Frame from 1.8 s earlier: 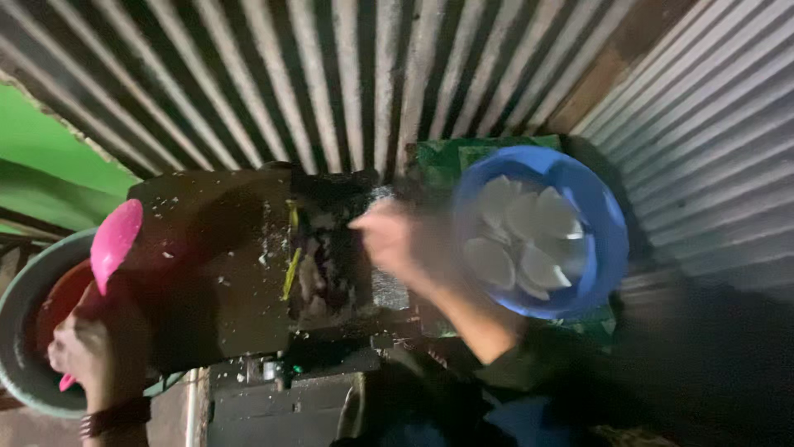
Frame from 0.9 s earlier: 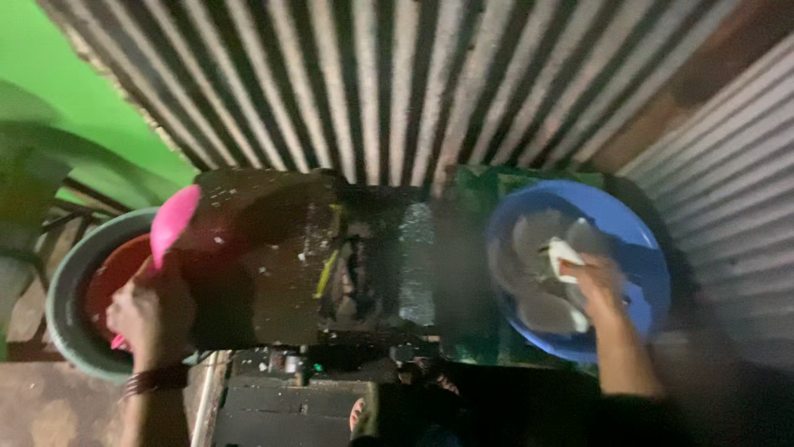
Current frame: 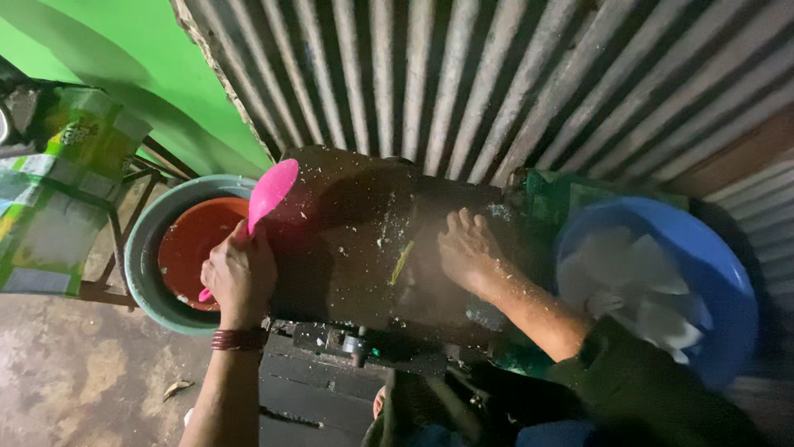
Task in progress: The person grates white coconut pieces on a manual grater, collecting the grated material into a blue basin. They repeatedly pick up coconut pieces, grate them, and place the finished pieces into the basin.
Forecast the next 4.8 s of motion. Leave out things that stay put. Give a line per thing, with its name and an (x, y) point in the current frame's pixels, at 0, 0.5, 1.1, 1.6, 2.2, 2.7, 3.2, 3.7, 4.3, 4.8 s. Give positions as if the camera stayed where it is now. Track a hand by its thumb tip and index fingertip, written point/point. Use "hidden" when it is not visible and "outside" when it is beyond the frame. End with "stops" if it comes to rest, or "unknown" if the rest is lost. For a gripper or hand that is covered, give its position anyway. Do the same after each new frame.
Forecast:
right hand: (453, 251)/(450, 242) (460, 268)/(451, 246) (447, 269)/(442, 254) (440, 278)/(443, 269) (445, 291)/(452, 284) (443, 279)/(447, 283) (445, 284)/(447, 276) (442, 275)/(448, 285) (449, 290)/(451, 293) (443, 278)/(443, 280)

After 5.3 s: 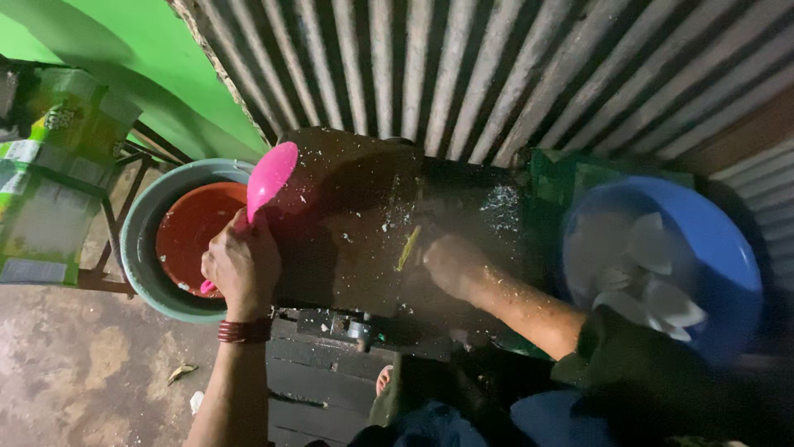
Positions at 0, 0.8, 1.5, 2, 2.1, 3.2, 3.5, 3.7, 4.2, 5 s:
pink plastic ladle: (263, 187) (219, 201) (228, 182) (250, 170) (252, 172) (253, 179) (254, 184) (257, 184) (255, 178) (260, 181)
white coconut piece: hidden (602, 233) (626, 273) hidden hidden hidden hidden hidden hidden hidden
left hand: (259, 210)/(256, 218) (224, 226)/(219, 228) (232, 206)/(225, 212) (247, 192)/(246, 204) (250, 193)/(249, 209) (251, 204)/(250, 215) (251, 206)/(248, 216) (251, 206)/(249, 216) (253, 201)/(249, 209) (258, 206)/(253, 211)
right hand: (439, 265)/(442, 273) (580, 243)/(582, 235) (626, 247)/(633, 238) (436, 235)/(434, 197) (449, 238)/(438, 198) (451, 242)/(452, 235) (442, 239)/(438, 239) (442, 242)/(436, 245) (439, 247)/(440, 243) (439, 253)/(434, 256)

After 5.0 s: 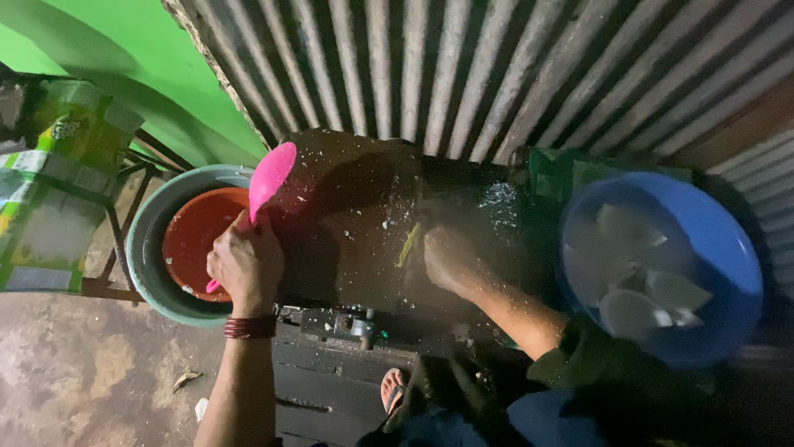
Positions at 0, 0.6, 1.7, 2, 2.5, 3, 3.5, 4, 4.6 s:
pink plastic ladle: (264, 186) (262, 187) (238, 196) (218, 204) (215, 195) (245, 179) (254, 180) stops
white coconut piece: (628, 227) (628, 227) (628, 227) (618, 236) (615, 248) (513, 199) hidden hidden hidden
left hand: (262, 210)/(258, 215) (261, 211)/(256, 220) (231, 228)/(228, 235) (193, 238)/(192, 239) (219, 226)/(212, 228) (246, 203)/(242, 217) (254, 202)/(253, 215) (254, 211)/(253, 227) (255, 209)/(253, 224)
right hand: (441, 255)/(436, 259) (444, 263)/(440, 261) (427, 285)/(431, 281) (612, 241)/(606, 233) (643, 229)/(629, 225) (538, 221)/(527, 170) (444, 223)/(435, 194) (449, 234)/(440, 218) (447, 244)/(437, 218)

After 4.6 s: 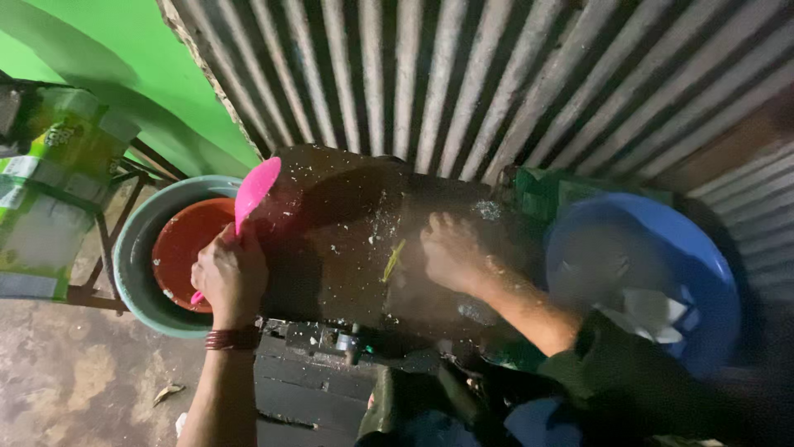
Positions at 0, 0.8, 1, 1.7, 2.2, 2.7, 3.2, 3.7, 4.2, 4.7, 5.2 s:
right hand: (438, 261)/(429, 235) (442, 270)/(440, 236) (448, 276)/(446, 246) (438, 269)/(438, 242) (439, 288)/(444, 264) (452, 269)/(439, 243) (434, 260)/(433, 260) (440, 273)/(438, 275) (441, 269)/(440, 269) (434, 270)/(436, 271) (434, 268)/(433, 262)

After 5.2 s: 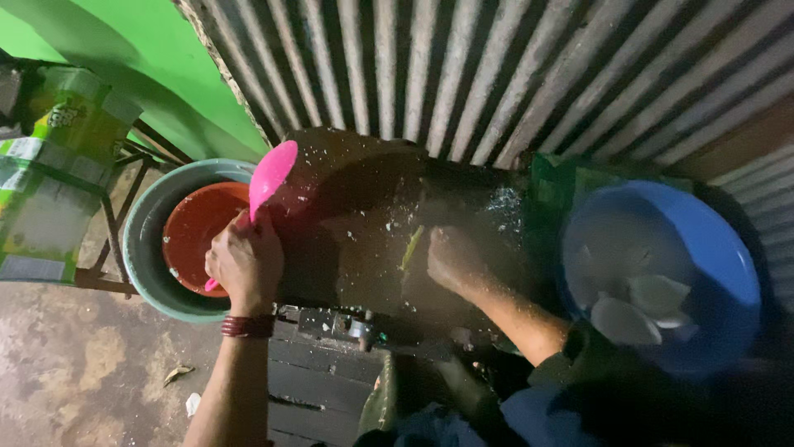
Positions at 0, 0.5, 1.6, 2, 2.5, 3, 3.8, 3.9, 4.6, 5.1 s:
right hand: (442, 252)/(441, 246) (449, 248)/(446, 206) (451, 283)/(450, 267) (446, 277)/(448, 264) (446, 267)/(452, 266) (440, 263)/(440, 255) (443, 267)/(441, 272) (441, 266)/(441, 271) (443, 268)/(445, 270) (450, 267)/(448, 265)

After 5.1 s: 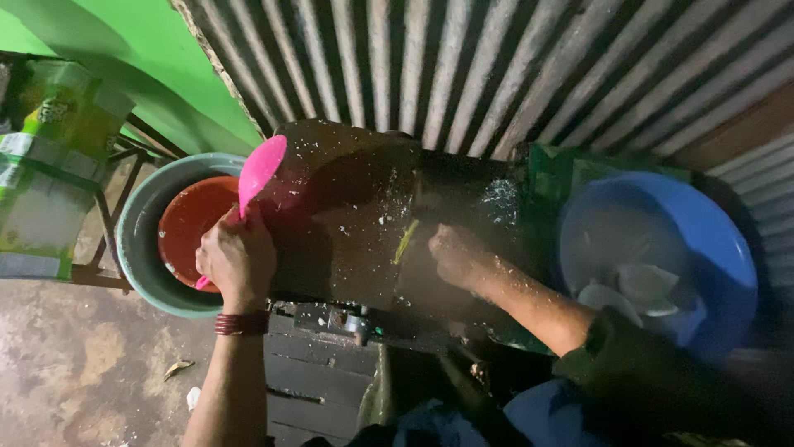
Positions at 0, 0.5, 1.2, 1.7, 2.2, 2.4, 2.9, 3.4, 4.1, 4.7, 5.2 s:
pink plastic ladle: (254, 178) (255, 178) (256, 180) (244, 181) (219, 195) (211, 195) (234, 181) (249, 177) stops
white coconut piece: (646, 282) (646, 282) (646, 282) (646, 282) (650, 295) (641, 280) (613, 238) hidden hidden hidden hidden
left hand: (252, 202)/(248, 214) (254, 203)/(250, 219) (252, 203)/(252, 218) (246, 211)/(230, 223) (222, 228)/(232, 225) (219, 227)/(221, 222) (237, 205)/(234, 219) (249, 196)/(248, 214) (248, 204)/(247, 219) stops
right hand: (447, 259)/(445, 257) (441, 254)/(440, 258) (437, 252)/(438, 253) (432, 251)/(425, 237) (607, 270)/(623, 264) (589, 276)/(589, 240) (650, 247)/(645, 209) (449, 225)/(443, 196) (448, 230)/(448, 209) (450, 240)/(453, 221) (451, 227)/(448, 216)

